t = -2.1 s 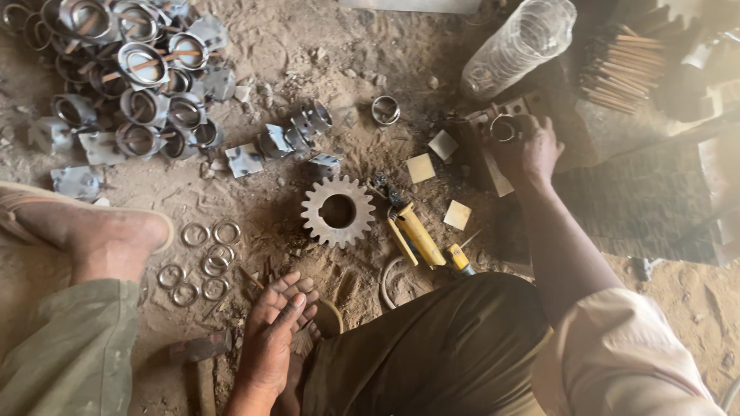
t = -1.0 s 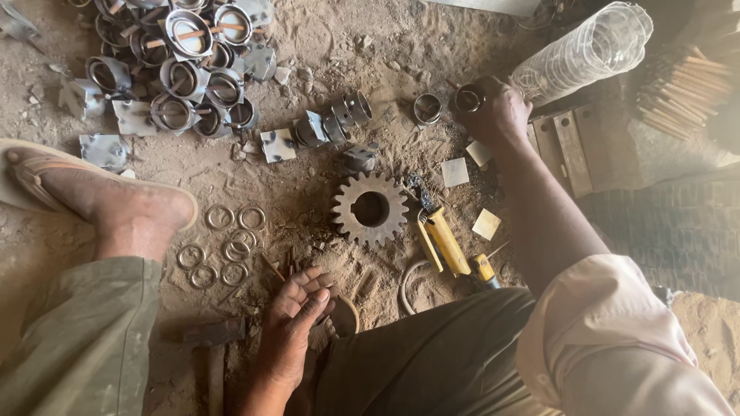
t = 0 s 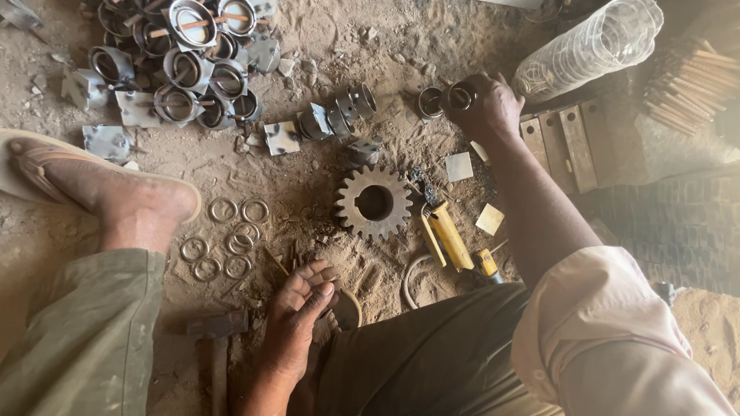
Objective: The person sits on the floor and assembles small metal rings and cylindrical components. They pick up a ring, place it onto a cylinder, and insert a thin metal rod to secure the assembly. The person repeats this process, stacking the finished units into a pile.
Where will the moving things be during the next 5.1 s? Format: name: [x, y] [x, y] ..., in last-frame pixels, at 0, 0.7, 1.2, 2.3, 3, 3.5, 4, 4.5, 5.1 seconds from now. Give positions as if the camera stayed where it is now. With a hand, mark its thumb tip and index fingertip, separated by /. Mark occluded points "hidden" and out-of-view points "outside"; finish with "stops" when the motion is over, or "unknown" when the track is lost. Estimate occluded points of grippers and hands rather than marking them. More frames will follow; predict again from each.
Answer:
metal cylinder assembly with ring and rod: [461, 96] [441, 99] [438, 98] [443, 128] stops
short metal cylinder with square base: hidden hidden hidden [309, 233] [254, 256] [245, 257] [267, 263] [280, 276] [287, 279]
thin copper-colored rod: hidden hidden hidden hidden hidden hidden [372, 288] [321, 318] [328, 310]
left hand: [329, 284]/[328, 262] [326, 284]/[324, 263] [325, 285]/[325, 264] [255, 265]/[274, 247] [224, 255]/[231, 236] [214, 264]/[225, 239] [251, 279]/[257, 259] [274, 293]/[272, 267] [287, 300]/[275, 263]
right hand: [445, 101]/[460, 93] [426, 108]/[445, 92] [425, 111]/[443, 91] [332, 255]/[333, 218] [295, 275]/[319, 257] [307, 298]/[314, 297] [377, 321]/[384, 320] [335, 346]/[332, 334] [341, 335]/[336, 323]

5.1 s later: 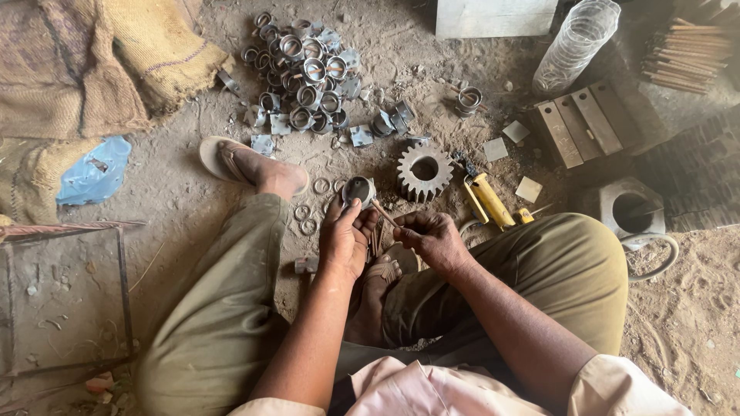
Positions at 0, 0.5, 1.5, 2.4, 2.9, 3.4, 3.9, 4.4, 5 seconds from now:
short metal cylinder with square base: [358, 192] [376, 200] [370, 194] [374, 197] [367, 201] [366, 197] [362, 194] [373, 192] [376, 194]
small metal ring: [308, 226] [308, 226] hidden hidden [304, 210] [354, 191] [365, 195] [373, 193] [376, 196]
left hand: [358, 201]/[351, 185] [373, 205]/[372, 191] [309, 226]/[302, 220] [322, 205]/[317, 205] [313, 200]/[308, 201] [347, 194]/[341, 191] [365, 207]/[362, 204] [375, 206]/[369, 201] [379, 208]/[373, 204]
right hand: [396, 232]/[393, 228] [394, 235]/[395, 240] [389, 226]/[392, 232] [392, 230]/[391, 229] [388, 232]/[389, 232] [386, 230]/[387, 233] [385, 226]/[385, 231] [385, 216]/[384, 226] [383, 219]/[391, 226]

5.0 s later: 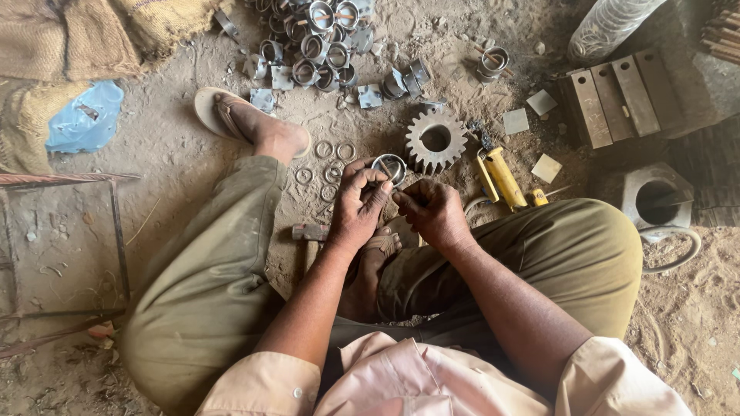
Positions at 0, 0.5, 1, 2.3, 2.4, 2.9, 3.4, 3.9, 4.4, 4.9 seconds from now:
short metal cylinder with square base: [388, 170] [386, 168] [397, 170] [400, 177] [401, 178] [401, 176] [396, 178] [399, 176] [482, 57] [481, 54]
thin copper-colored rod: [392, 180] [396, 181] [407, 183] [403, 178] [403, 179] [401, 175] [395, 179] [395, 175] [480, 57] [479, 54]
small metal ring: [387, 172] [383, 169] hidden [400, 179] [401, 180] [401, 178] [395, 180] [398, 178] [482, 57] [479, 55]
left hand: [390, 186]/[385, 180] [390, 184]/[384, 181] [386, 184]/[353, 144] [381, 185]/[380, 176] [381, 185]/[380, 176] [383, 187]/[381, 173] [384, 187]/[377, 173] [385, 187]/[380, 169] [372, 175]/[369, 165] [366, 169]/[364, 163]
right hand: [394, 198]/[402, 204] [401, 194]/[409, 196] [413, 188]/[416, 187] [421, 183]/[419, 177] [423, 184]/[420, 177] [422, 184]/[421, 172] [419, 190]/[423, 166] [399, 197]/[400, 161] [472, 63]/[490, 49] [471, 69]/[489, 49]

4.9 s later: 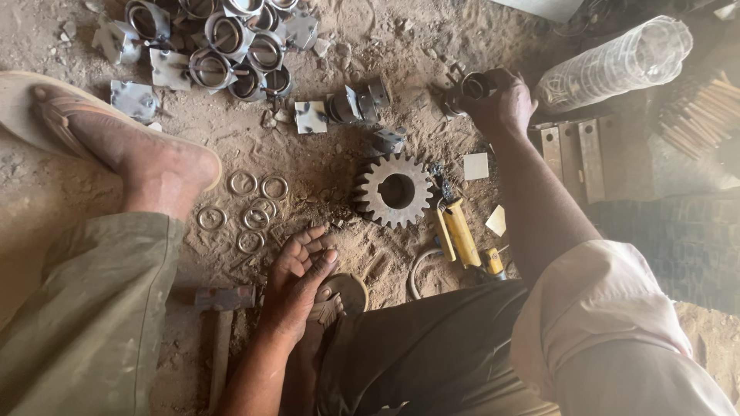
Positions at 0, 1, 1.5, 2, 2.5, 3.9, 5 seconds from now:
short metal cylinder with square base: [475, 87] [488, 98] stops
thin copper-colored rod: [472, 86] [486, 98] stops
small metal ring: [473, 88] [487, 98] stops
short metal cylinder with square base: hidden [378, 113] [274, 255] [252, 262] [291, 273] [311, 266] [333, 265]
thin copper-colored rod: hidden hidden hidden hidden [370, 283] [355, 300] [362, 291]
left hand: [333, 253]/[326, 231] [231, 237]/[228, 230] [245, 225]/[258, 225] [226, 239]/[236, 234] [261, 258]/[282, 246] [287, 268]/[303, 246] [334, 278]/[315, 245]
right hand: [459, 101]/[482, 79] [375, 107]/[374, 119] [301, 214]/[299, 225] [312, 251]/[318, 254] [388, 307]/[384, 300] [378, 315]/[369, 309] [378, 304]/[368, 300]

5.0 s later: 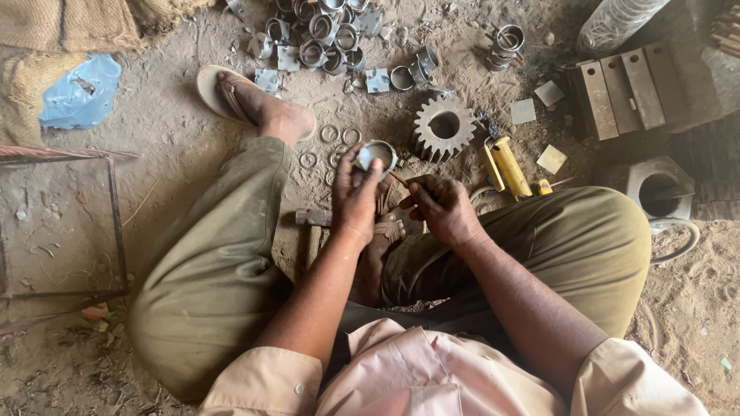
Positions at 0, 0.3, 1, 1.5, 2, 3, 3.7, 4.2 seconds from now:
short metal cylinder with square base: [377, 157] [391, 171] [387, 168] [389, 165] stops
small metal ring: [308, 159] [308, 159] [308, 159] [312, 162] [380, 155] [389, 164] stops
left hand: [377, 161]/[365, 146] [387, 171]/[383, 160] [308, 172]/[298, 153] [318, 162]/[317, 162] [379, 164]/[375, 158] [383, 177]/[381, 174] stops
right hand: [412, 187]/[406, 191] [408, 200]/[408, 206] [403, 190]/[399, 199] stops

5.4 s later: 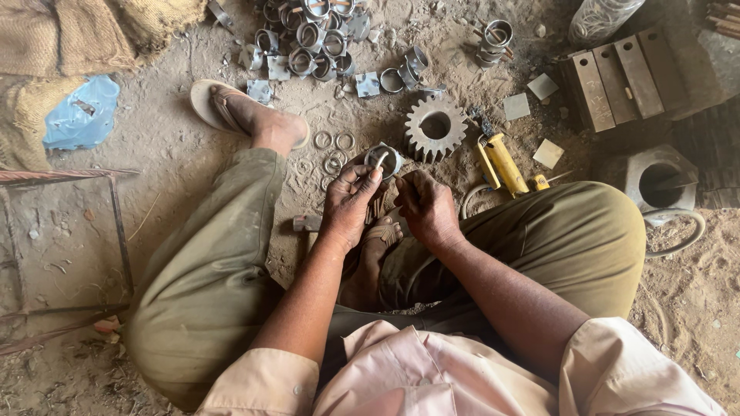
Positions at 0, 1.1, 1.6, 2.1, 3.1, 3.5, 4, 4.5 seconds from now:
short metal cylinder with square base: [383, 162] [385, 163] [379, 161] [388, 164] [390, 164] [400, 175] [464, 94] [498, 22]
thin copper-colored rod: [393, 176] [394, 170] [396, 167] [389, 165] [390, 166] [399, 176] [463, 94] [496, 23]
small metal ring: [380, 161] [378, 163] [375, 161] [388, 167] [390, 165] [400, 176] [464, 94] [497, 23]
left hand: [377, 174]/[377, 172] [368, 168]/[356, 149] [364, 167]/[361, 155] [373, 175]/[369, 158] [374, 174]/[370, 162] [383, 182]/[384, 172] [380, 167]/[382, 161] [371, 159]/[373, 158]
right hand: [396, 183]/[399, 192] [401, 179]/[400, 178] [408, 176]/[408, 176] [406, 175]/[405, 171] [410, 174]/[412, 159] [391, 199]/[397, 150] [457, 96]/[456, 85] [485, 29]/[505, 19]

